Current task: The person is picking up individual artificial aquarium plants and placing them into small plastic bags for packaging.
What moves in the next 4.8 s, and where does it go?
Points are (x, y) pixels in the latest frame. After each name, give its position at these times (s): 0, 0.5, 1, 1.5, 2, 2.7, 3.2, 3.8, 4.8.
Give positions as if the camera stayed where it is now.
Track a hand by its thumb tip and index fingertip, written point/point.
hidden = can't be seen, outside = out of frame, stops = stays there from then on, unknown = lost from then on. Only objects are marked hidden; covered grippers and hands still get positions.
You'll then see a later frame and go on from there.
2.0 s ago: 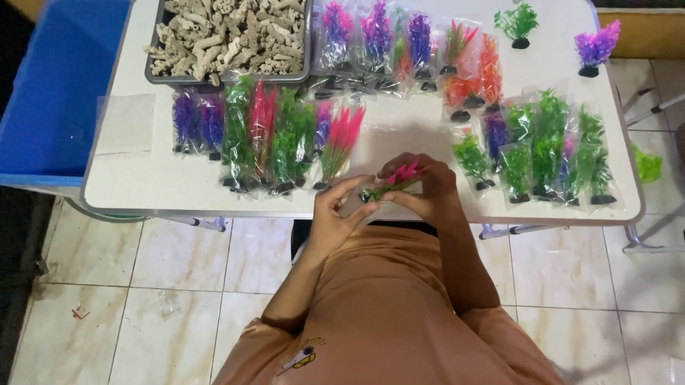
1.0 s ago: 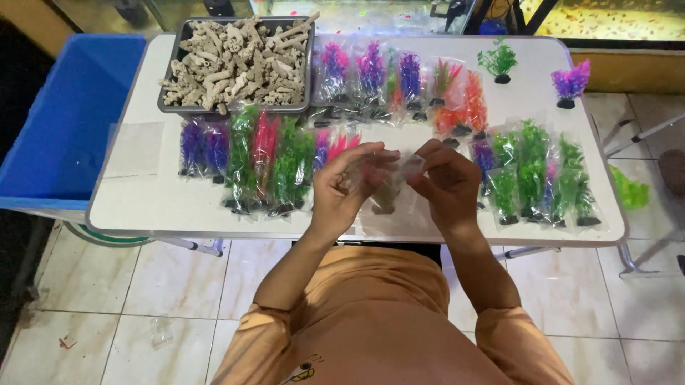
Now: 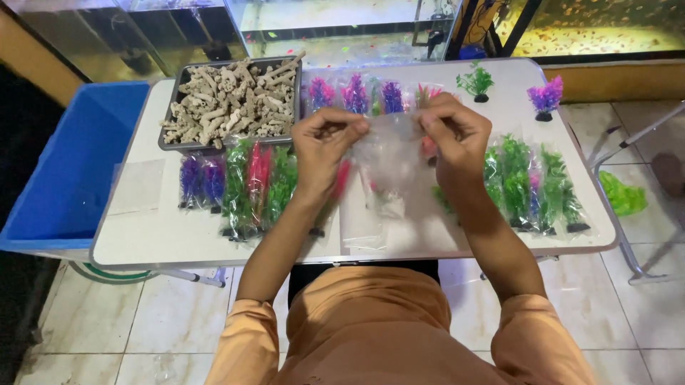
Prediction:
pink-tipped green spiky plant: (377, 195) (378, 190) (384, 194) (378, 202) (375, 195) (391, 188) (436, 207) (434, 220) (414, 236)
clear plastic bag: (385, 163) (381, 158) (389, 174) (387, 161) (381, 186) (395, 183) (442, 193) (440, 207) (415, 226)
left hand: (372, 125)/(363, 117) (371, 172)/(360, 147) (375, 174)/(371, 168) (368, 163)/(365, 148) (373, 182)/(372, 171) (417, 226)/(409, 186) (451, 263)/(426, 174) (449, 270)/(448, 187) (433, 283)/(427, 208)
right hand: (422, 117)/(415, 123) (410, 112)/(402, 118) (410, 182)/(411, 184) (404, 157)/(405, 167) (396, 192)/(400, 170) (407, 150)/(407, 149) (419, 215)/(445, 168) (460, 235)/(465, 198) (415, 220)/(409, 190)

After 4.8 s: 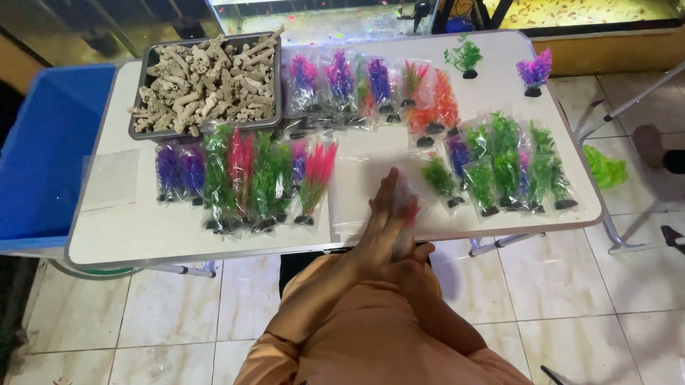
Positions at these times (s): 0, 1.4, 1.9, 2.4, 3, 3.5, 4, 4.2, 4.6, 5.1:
pink-tipped green spiky plant: (406, 222) (397, 126) (408, 96) stops
clear plastic bag: (406, 212) (399, 121) (413, 92) stops
green leafy plant: (463, 57) (463, 57) (463, 57) (462, 58) (525, 67) (547, 69) (444, 148) (470, 178) (454, 176) (466, 179)
purple and pink bushy plant: (534, 73) (534, 73) (534, 73) (534, 73) (532, 66) (523, 71) (432, 158) (449, 162) (437, 156) (402, 168)
clear plastic bag: hidden hidden hidden hidden (343, 177) (359, 176) (293, 194) (279, 227) (290, 230) (289, 233)
left hand: (426, 271)/(418, 195) (351, 146)/(378, 125) (403, 179)/(396, 151) (360, 185)/(369, 177) (362, 200)/(359, 159) (354, 185)/(351, 185) (254, 190)/(248, 196) (268, 236)/(266, 237) (275, 240)/(272, 241) (282, 243)/(281, 246)
right hand: (406, 207)/(399, 175) (400, 86)/(399, 83) (421, 50)/(425, 31) (446, 61)/(467, 43) (519, 76)/(537, 60) (526, 64)/(535, 39) (436, 170)/(450, 148) (436, 177)/(458, 161) (421, 174)/(444, 162) (443, 184)/(479, 172)

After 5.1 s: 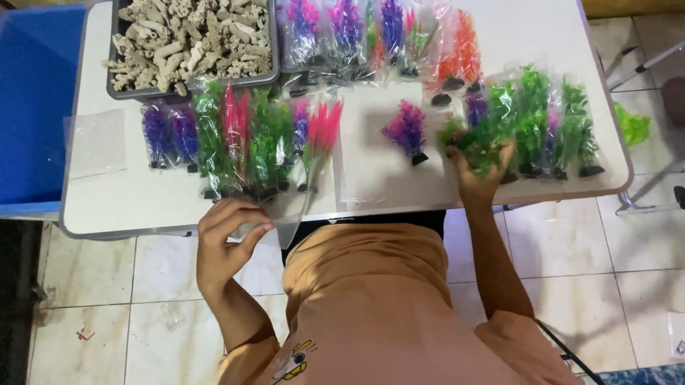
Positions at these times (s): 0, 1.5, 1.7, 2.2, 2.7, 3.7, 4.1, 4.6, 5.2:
green leafy plant: (477, 144) (453, 163) (453, 163) (453, 163) (453, 163) (450, 160) (442, 151) (425, 151) (429, 149)
clear plastic bag: (280, 209) (345, 224) (350, 197) (296, 184) (245, 196) (344, 157) (351, 156) (352, 163) (353, 165)
left hand: (272, 220)/(271, 223) (363, 247)/(365, 227) (332, 227)/(287, 157) (290, 179)/(299, 170) (241, 185)/(195, 175) (367, 147)/(368, 152) (374, 146)/(367, 149) stops
right hand: (451, 149)/(494, 136) (357, 245)/(351, 231) (369, 214)/(373, 211) (337, 224)/(332, 227) (378, 204)/(398, 179) (430, 158)/(444, 149) (435, 150)/(443, 135) (410, 148)/(423, 144) (411, 142)/(419, 148)

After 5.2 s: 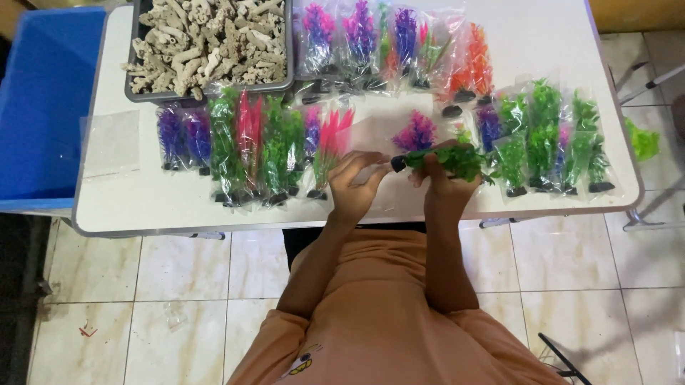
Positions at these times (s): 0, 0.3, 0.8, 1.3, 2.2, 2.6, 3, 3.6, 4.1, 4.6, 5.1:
green leafy plant: (445, 161) (455, 160) (445, 176) (438, 174) (450, 179) (447, 182) (429, 184) (403, 174) (395, 168) (380, 154) (373, 157)
left hand: (390, 160)/(386, 159) (386, 159)/(387, 159) (393, 162)/(385, 149) (376, 165)/(384, 153) (390, 166)/(383, 151) (399, 175)/(385, 154) (397, 176)/(385, 155) (388, 169)/(378, 160) (389, 174)/(377, 167) (380, 167)/(371, 156) (381, 168)/(368, 149)
right hand: (426, 153)/(434, 159) (442, 151)/(449, 157) (423, 165)/(445, 170) (415, 169)/(437, 155) (430, 164)/(433, 165) (429, 164)/(432, 164) (405, 165)/(412, 165) (375, 162)/(382, 157) (381, 175)/(386, 153) (388, 176)/(403, 132) (392, 161)/(398, 148)

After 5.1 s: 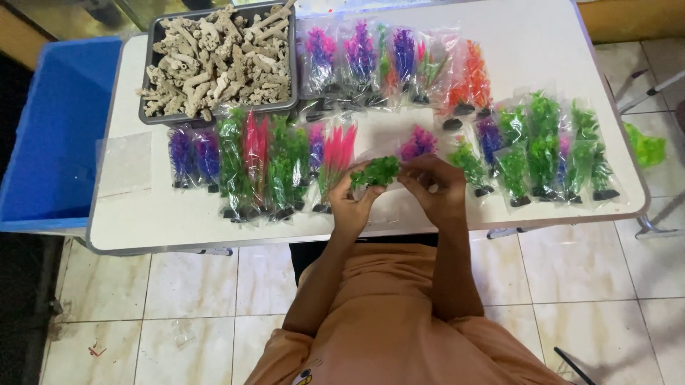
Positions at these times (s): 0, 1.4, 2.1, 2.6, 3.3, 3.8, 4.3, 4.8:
green leafy plant: (377, 172) (392, 183) (378, 175) (375, 188) (367, 173) (378, 187) (371, 202) (392, 176)
clear plastic bag: (371, 182) (391, 186) (378, 180) (375, 191) (366, 179) (377, 190) (372, 192) (392, 139)
left hand: (385, 183)/(372, 164) (392, 207)/(380, 156) (397, 185)/(382, 162) (383, 200)/(379, 164) (362, 170)/(354, 163) (370, 183)/(360, 182) (372, 191)/(365, 181) (370, 176)/(346, 124)
right hand: (396, 175)/(401, 163) (412, 173)/(413, 175) (391, 183)/(396, 183) (388, 175)/(391, 177) (393, 173)/(388, 163) (394, 172)/(395, 174) (397, 174)/(391, 176) (411, 115)/(419, 120)

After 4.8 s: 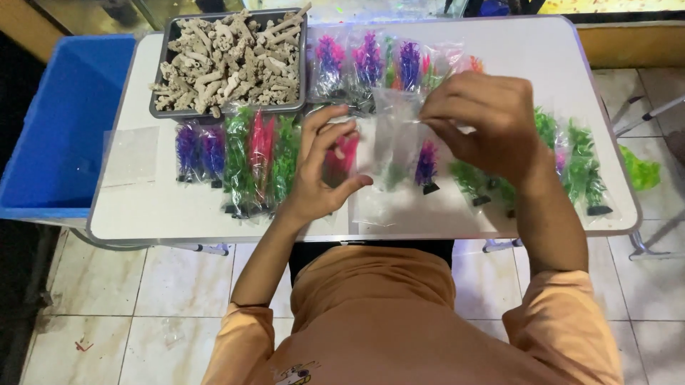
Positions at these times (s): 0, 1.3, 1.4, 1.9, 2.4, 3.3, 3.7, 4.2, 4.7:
green leafy plant: (394, 174) (382, 190) (392, 191) (387, 192) (383, 190) (378, 188) (384, 193) stops
clear plastic bag: (395, 139) (391, 155) (395, 158) (390, 160) stops
left hand: (372, 175)/(352, 123) (387, 151)/(373, 122) (385, 141)/(381, 122) (381, 134)/(368, 106) (378, 134)/(374, 110) (378, 130)/(381, 120) (399, 206)/(410, 165) (407, 163)/(398, 160) (387, 159)/(361, 109)
right hand: (414, 117)/(421, 122) (417, 123)/(414, 109) (414, 135)/(412, 120) (412, 138)/(413, 120) (410, 142)/(412, 129) (419, 165)/(414, 161) (399, 178)/(432, 156) (418, 176)/(437, 111) (409, 162)/(413, 158)

